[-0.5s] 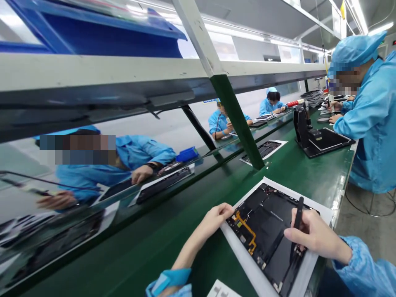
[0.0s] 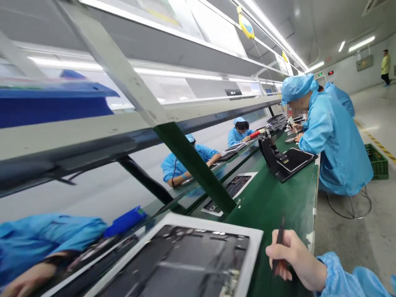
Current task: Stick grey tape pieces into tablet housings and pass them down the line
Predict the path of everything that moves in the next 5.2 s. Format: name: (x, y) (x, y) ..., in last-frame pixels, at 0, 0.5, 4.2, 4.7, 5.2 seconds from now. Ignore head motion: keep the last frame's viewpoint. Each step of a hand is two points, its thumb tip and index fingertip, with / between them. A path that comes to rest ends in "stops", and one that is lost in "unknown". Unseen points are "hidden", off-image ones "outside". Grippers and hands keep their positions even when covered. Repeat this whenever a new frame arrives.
black tweezers: (278, 246) (278, 254) (284, 220) (290, 228) (291, 235)
right hand: (258, 250)/(274, 253) (261, 256)/(278, 261) (296, 202)/(276, 209) (293, 220)/(282, 217) (284, 230)/(288, 225)

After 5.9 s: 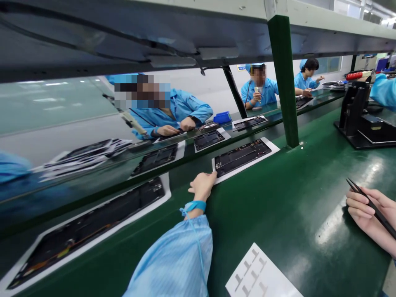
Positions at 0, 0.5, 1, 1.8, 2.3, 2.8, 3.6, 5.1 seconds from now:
black tweezers: (373, 209) (373, 209) (369, 204) (380, 196) (381, 176) (362, 173) (256, 218) (260, 241)
black tablet housing on white sheet: (243, 158) (237, 157) (245, 164) (308, 210) (310, 217) stops
white sheet of grey tape pieces: (260, 276) (260, 276) (260, 276) (260, 276) (260, 276) (270, 276) (281, 276) outside
left hand: (213, 169)/(208, 170) (204, 161)/(202, 163) (230, 171)/(236, 172) (326, 227)/(366, 244) unknown
right hand: (356, 191)/(373, 197) (356, 193)/(372, 198) (357, 194)/(371, 199) (361, 214)/(371, 198) (395, 192)/(389, 174) (371, 180)/(352, 168) (236, 229)/(246, 241) (252, 254)/(260, 253)

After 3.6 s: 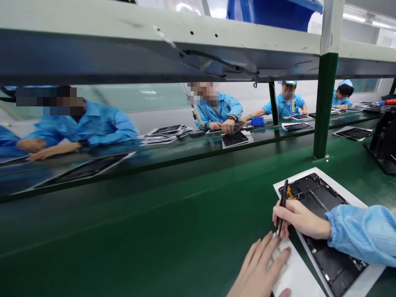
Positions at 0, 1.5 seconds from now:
black tweezers: (282, 207) (284, 225)
white sheet of grey tape pieces: (292, 270) (294, 286)
left hand: (282, 288)/(289, 252) outside/(305, 262)
right hand: (267, 210)/(272, 224) (276, 234)/(284, 234)

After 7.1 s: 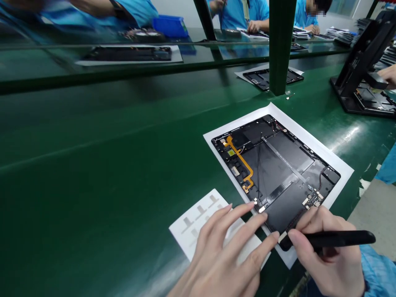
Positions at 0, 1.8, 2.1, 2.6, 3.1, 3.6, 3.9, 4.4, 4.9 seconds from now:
black tweezers: (331, 239) (319, 204) (317, 205) (308, 207) (307, 207) (307, 206) (306, 206) (307, 205) (310, 205)
right hand: (290, 233)/(306, 256) (295, 211)/(305, 223) (295, 208)/(302, 222) (290, 212)/(299, 231) (290, 211)/(299, 227) (290, 209)/(300, 224) (290, 208)/(297, 222) (297, 202)/(303, 215) (296, 203)/(303, 218)

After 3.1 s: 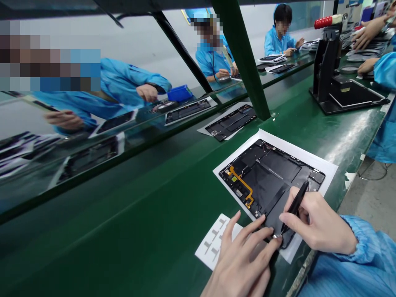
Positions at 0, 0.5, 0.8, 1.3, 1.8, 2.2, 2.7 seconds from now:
right hand: (282, 213)/(289, 224) (282, 212)/(291, 222) (282, 211)/(290, 221) (287, 204)/(293, 214) (285, 206)/(292, 216) (283, 212)/(294, 223) (281, 213)/(293, 224)

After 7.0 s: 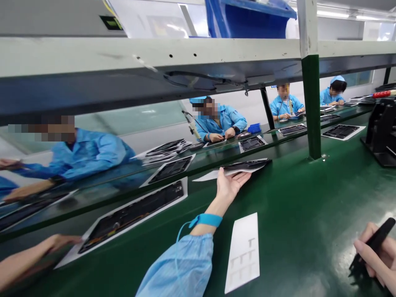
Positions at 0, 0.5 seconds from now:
black tablet housing on white sheet: (243, 167) (292, 191)
left hand: (230, 164)/(238, 165) (307, 192)/(321, 201)

